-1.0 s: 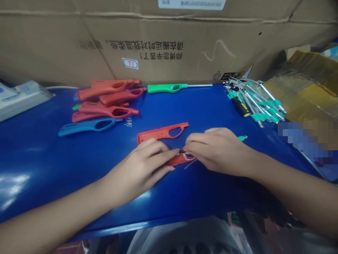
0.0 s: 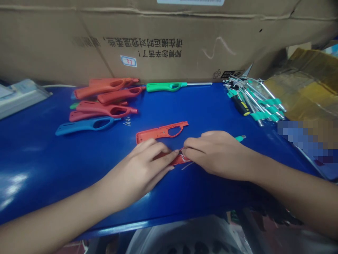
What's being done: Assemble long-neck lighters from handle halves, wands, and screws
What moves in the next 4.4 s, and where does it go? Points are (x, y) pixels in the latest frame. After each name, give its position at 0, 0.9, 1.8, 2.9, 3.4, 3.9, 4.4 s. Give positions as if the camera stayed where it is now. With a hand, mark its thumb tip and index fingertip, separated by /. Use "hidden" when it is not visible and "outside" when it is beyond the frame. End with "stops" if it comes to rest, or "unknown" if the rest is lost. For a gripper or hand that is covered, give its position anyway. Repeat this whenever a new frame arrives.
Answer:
right hand: (190, 151)/(190, 158) (193, 151)/(191, 158) (190, 151)/(191, 156) (193, 149)/(193, 154) (187, 150)/(194, 152) (186, 149)/(196, 154) (187, 146)/(198, 153)

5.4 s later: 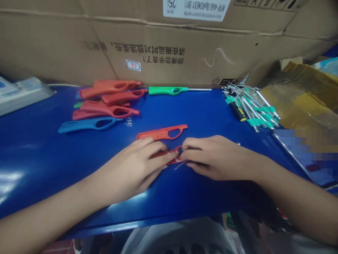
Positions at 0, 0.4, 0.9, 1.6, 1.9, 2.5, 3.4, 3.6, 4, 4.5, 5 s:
metal wand with green tip: (237, 144) (228, 136) (203, 147) (199, 149) (200, 149) (198, 149) hidden hidden hidden hidden (205, 146)
left hand: (164, 165)/(177, 157) (163, 164)/(178, 158) (162, 163)/(177, 157) (162, 161)/(178, 157) (163, 162)/(178, 157) (163, 161)/(179, 157) (158, 163)/(174, 157) (160, 162)/(174, 157) (159, 162)/(175, 157) (159, 162)/(176, 157) (163, 161)/(171, 149)
right hand: (191, 163)/(186, 162) (192, 160)/(190, 160) (204, 148)/(203, 151) (203, 147)/(210, 155) (207, 146)/(213, 155) (204, 151)/(207, 156) (190, 152)/(190, 156) (190, 151)/(188, 157) (190, 154)/(187, 159) (190, 154)/(189, 158) (196, 146)/(195, 146)

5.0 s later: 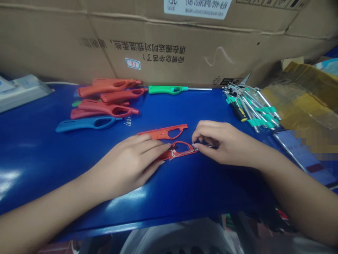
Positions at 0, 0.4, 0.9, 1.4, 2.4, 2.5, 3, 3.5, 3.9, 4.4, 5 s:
metal wand with green tip: (206, 146) (207, 143) (205, 143) (214, 144) (214, 145) (215, 144) (210, 145) (210, 144) (210, 145) (221, 143) (236, 141)
green plastic trigger: hidden hidden hidden hidden (233, 100) (229, 99) (203, 124) (204, 125) (204, 128) (181, 146) (178, 151)
left hand: (163, 161)/(172, 149) (163, 160)/(170, 150) (162, 158)/(170, 150) (157, 156)/(168, 147) (157, 157)/(168, 150) (158, 157)/(169, 149) (161, 157)/(172, 148) (161, 157)/(173, 148) (160, 157)/(173, 149) (163, 157)/(172, 151) (163, 161)/(172, 154)
right hand: (196, 146)/(195, 146) (195, 145)/(198, 148) (194, 144)/(196, 146) (224, 105)/(221, 101) (233, 95)/(230, 92) (221, 100)/(222, 96) (197, 129)/(197, 125) (205, 124)/(207, 127) (205, 123)/(209, 122) (190, 146)/(188, 148) (186, 152)/(187, 156)

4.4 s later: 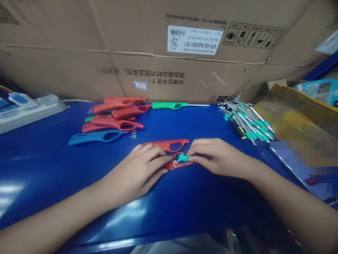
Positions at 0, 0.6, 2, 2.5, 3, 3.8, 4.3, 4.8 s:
metal wand with green tip: (219, 155) (232, 153) hidden (223, 151) (223, 153) (225, 151) stops
green plastic trigger: (183, 158) (180, 163) stops
right hand: (191, 158)/(189, 161) (188, 164)/(189, 168) (190, 167)/(189, 170) (183, 174)/(182, 171) (182, 167)/(181, 169) (185, 164)/(188, 164) (188, 155)/(190, 154) (190, 166)/(188, 167)

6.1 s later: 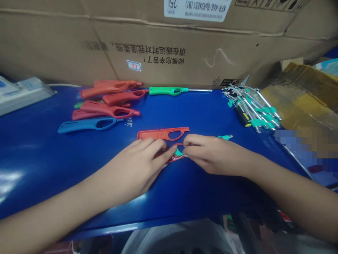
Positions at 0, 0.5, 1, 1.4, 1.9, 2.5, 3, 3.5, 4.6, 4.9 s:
red lighter handle half with wiring: (172, 158) (170, 156) (173, 156) (171, 155) (173, 156) (174, 154) (172, 155) (170, 155) (169, 150) (170, 150)
metal wand with green tip: (225, 138) (228, 137) (228, 137) (228, 136) (228, 139) (231, 134) (231, 134) (230, 133) (204, 144) (218, 140)
green plastic trigger: (178, 152) (179, 149) (180, 149) (180, 150) (177, 151) (180, 148) (180, 149) (179, 148) (184, 145) (184, 145)
left hand: (165, 163)/(177, 149) (166, 163)/(173, 147) (168, 162)/(170, 156) (166, 162)/(172, 153) (167, 163)/(170, 156) (167, 162)/(173, 152) (166, 163)/(171, 154) (161, 164)/(170, 153) (159, 157)/(163, 149) (158, 158)/(166, 150)
right hand: (189, 154)/(190, 162) (185, 154)/(186, 157) (183, 153)/(187, 157) (185, 155)/(176, 149) (183, 162)/(176, 152) (188, 149)/(177, 143) (189, 146)/(179, 137) (190, 148)/(184, 150) (201, 132)/(203, 134) (240, 100)/(238, 97)

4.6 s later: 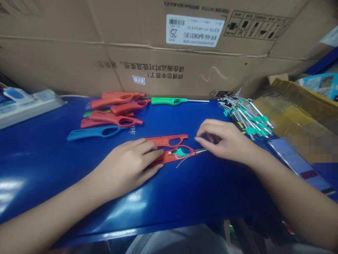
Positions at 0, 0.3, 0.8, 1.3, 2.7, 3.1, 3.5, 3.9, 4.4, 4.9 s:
metal wand with green tip: (201, 151) (214, 147) (217, 148) (218, 147) (226, 145) stops
small clear and silver lighter part: hidden hidden hidden hidden (164, 147) (165, 149) (167, 151) (167, 154) stops
left hand: (160, 163)/(163, 156) (159, 164)/(167, 156) (158, 162)/(169, 153) (160, 163)/(155, 166) (167, 153)/(170, 151) (166, 155)/(170, 146) (167, 157)/(171, 152) (169, 160)/(170, 154) (171, 161)/(173, 155) (169, 159)/(174, 155)
right hand: (198, 139)/(200, 142) (233, 111)/(232, 107) (232, 112)/(230, 109) (235, 116)/(236, 118) (189, 166)/(182, 167) (184, 161)/(182, 164) (181, 161)/(180, 163) (183, 152)/(186, 151) (186, 158)/(184, 157) (190, 164)/(184, 165)

